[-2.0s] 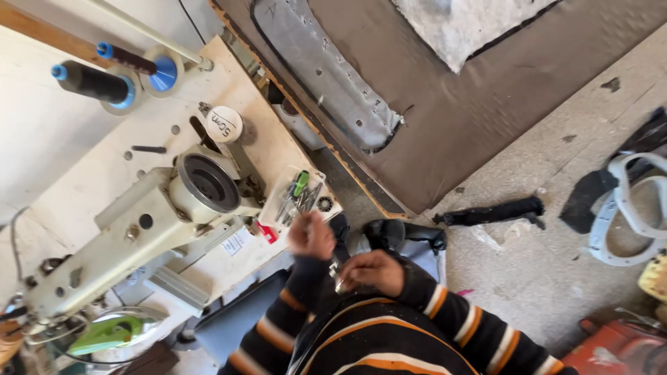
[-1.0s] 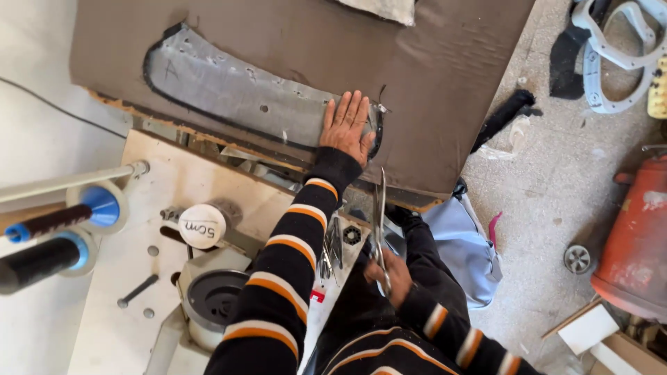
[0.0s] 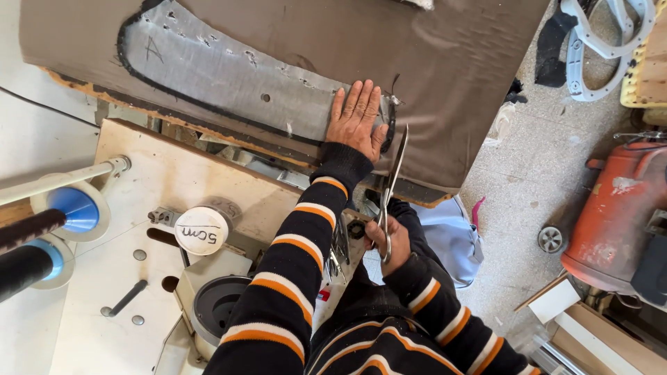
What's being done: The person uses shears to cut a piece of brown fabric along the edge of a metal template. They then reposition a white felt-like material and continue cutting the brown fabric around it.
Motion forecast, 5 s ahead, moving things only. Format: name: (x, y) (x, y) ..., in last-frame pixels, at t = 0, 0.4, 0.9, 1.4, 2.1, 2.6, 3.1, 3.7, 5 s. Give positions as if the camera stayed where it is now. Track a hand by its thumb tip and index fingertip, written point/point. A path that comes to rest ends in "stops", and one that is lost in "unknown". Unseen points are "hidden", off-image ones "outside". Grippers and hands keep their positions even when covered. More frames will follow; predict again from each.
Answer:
large metal shears: (389, 196) (390, 194) (396, 176) (403, 158) (409, 136) (425, 122) (430, 109) (414, 96) (337, 71)
left hand: (387, 125)/(378, 88) (386, 125)/(378, 89) (387, 125)/(378, 89) (389, 125)/(378, 87) (391, 124)/(379, 86) (390, 121)/(374, 80) (351, 105)/(311, 89) (346, 103)/(301, 104) (345, 101)/(300, 103)
right hand: (363, 220)/(367, 233) (364, 222)/(373, 234) (367, 207)/(379, 224) (380, 187)/(392, 202) (392, 170)/(408, 179) (434, 152)/(442, 162) (451, 141)/(469, 133) (436, 130)/(455, 118) (359, 106)/(381, 95)

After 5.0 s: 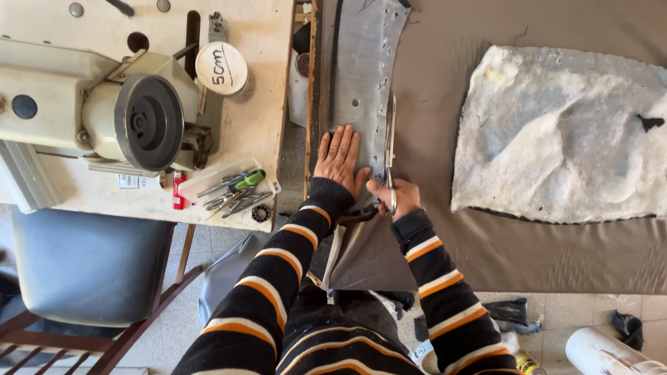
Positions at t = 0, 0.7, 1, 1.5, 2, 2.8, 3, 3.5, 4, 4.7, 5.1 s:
large metal shears: (390, 156) (390, 124) (389, 114) (393, 82) (403, 51) (418, 38) (426, 28) (434, 21) (423, 10) outside outside
left hand: (369, 170)/(358, 133) (367, 171)/(357, 133) (367, 172)/(357, 134) (365, 172)/(355, 134) (366, 171)/(355, 133) (367, 171)/(356, 133) (368, 170)/(359, 132) (373, 161)/(363, 126) stops
right hand: (369, 182)/(381, 197) (369, 143)/(376, 166) (362, 136)/(374, 155) (366, 97)/(371, 121) (374, 59)/(379, 85) (410, 37)/(408, 64) (430, 36)/(430, 61) (438, 49)/(457, 60) (424, 32)/(439, 48) (425, 25)/(444, 29) (427, 0)/(445, 7)

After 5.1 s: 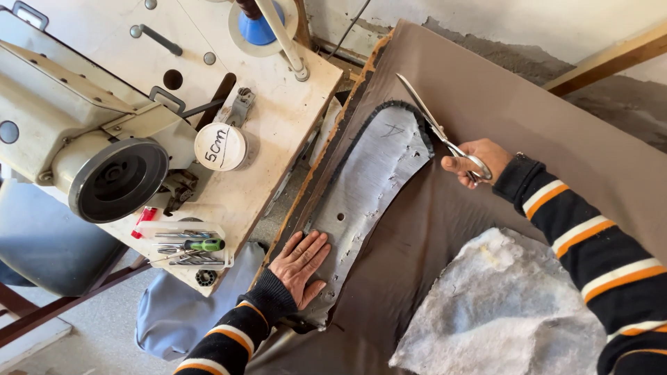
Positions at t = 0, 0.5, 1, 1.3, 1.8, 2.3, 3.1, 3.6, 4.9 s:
large metal shears: (440, 132) (442, 123) (438, 110) (439, 105) (419, 101) (404, 101) outside outside (293, 345)
left hand: (326, 282)/(329, 246) (323, 278)/(327, 244) (322, 278)/(326, 244) (323, 277)/(326, 243) (321, 276)/(325, 242) (316, 279)/(321, 245) (281, 284)/(291, 248) (244, 313)/(243, 310) (264, 315)/(263, 315)
right hand: (443, 160)/(462, 169) (451, 154)/(474, 154) (458, 143)/(489, 123) (461, 139)/(487, 103) (439, 134)/(468, 104) (424, 137)/(454, 115) outside outside outside

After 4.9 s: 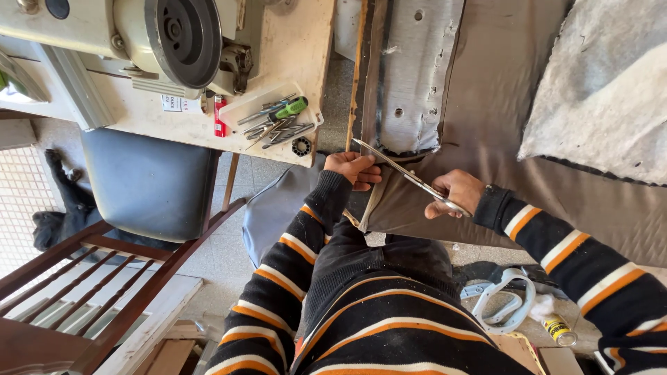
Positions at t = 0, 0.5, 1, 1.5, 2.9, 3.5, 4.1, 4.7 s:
large metal shears: (412, 178) (398, 183) (390, 178) (387, 184) (368, 161) (368, 138) (371, 123) (370, 104)
narrow brown fabric strip: (364, 89) (365, 85) (365, 86) (364, 84) (360, 74) (358, 66) stops
left hand: (375, 159)/(372, 163) (369, 157)/(369, 162) (368, 159)/(367, 165) (364, 160)/(366, 167) (352, 166)/(353, 171) (357, 166)/(357, 179) (356, 169)/(356, 182) (358, 173)/(359, 182)
right hand: (423, 215)/(442, 207) (402, 220)/(419, 216) (392, 211)/(402, 212) (380, 222)/(396, 226) (351, 182)/(359, 199) (348, 157)/(356, 179) (349, 147)/(361, 170) (349, 122)/(361, 149)

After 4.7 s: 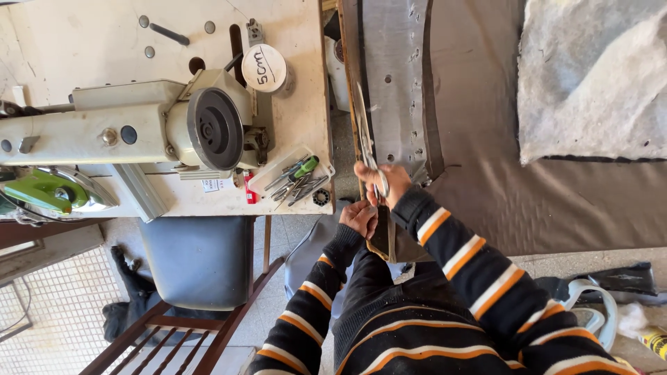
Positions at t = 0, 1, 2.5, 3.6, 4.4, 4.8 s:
large metal shears: (368, 148) (363, 126) (352, 84) (346, 60) (341, 48) (337, 41)
narrow brown fabric strip: (356, 120) (360, 122) (364, 152) (363, 140) (362, 135) (362, 135)
right hand: (354, 166)/(370, 186) (344, 146)/(362, 159) (329, 105)/(352, 124) (322, 86)/(343, 101) (317, 72)/(340, 90) (316, 64)/(334, 81)

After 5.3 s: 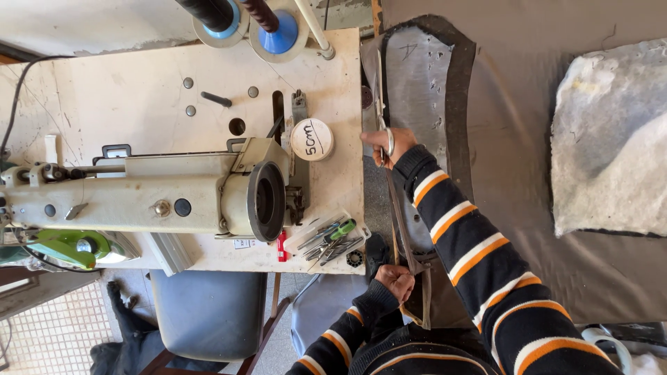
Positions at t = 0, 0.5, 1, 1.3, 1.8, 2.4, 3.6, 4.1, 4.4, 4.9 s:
large metal shears: (380, 108) (375, 105) (374, 100) (370, 90) (367, 82) (364, 68) (463, 55) (544, 78) stops
long curved grey template marked A: (416, 125) (416, 125) (416, 125) (416, 125) (416, 125) (416, 125) (416, 125) (416, 125) (416, 125) (418, 147)
narrow brown fabric strip: (392, 187) (390, 185) (390, 185) (389, 184) (390, 182) (390, 181) (359, 322) hidden hidden hidden
left hand: (412, 278)/(411, 290) (412, 276)/(407, 295) (414, 274)/(407, 295) (412, 277)/(406, 295) (413, 275)/(403, 293) (413, 275)/(406, 295) (355, 329)/(368, 324) (376, 305)/(368, 321) (413, 245)/(410, 254) (406, 244)/(402, 247)
right hand: (362, 138)/(375, 146) (356, 132)/(360, 143) (354, 126)/(368, 136) (353, 106)/(358, 114) (349, 98)/(358, 106) (345, 74)/(358, 89) (439, 85)/(458, 81) (494, 150)/(493, 153) (454, 229)/(461, 221) (455, 236)/(460, 230)

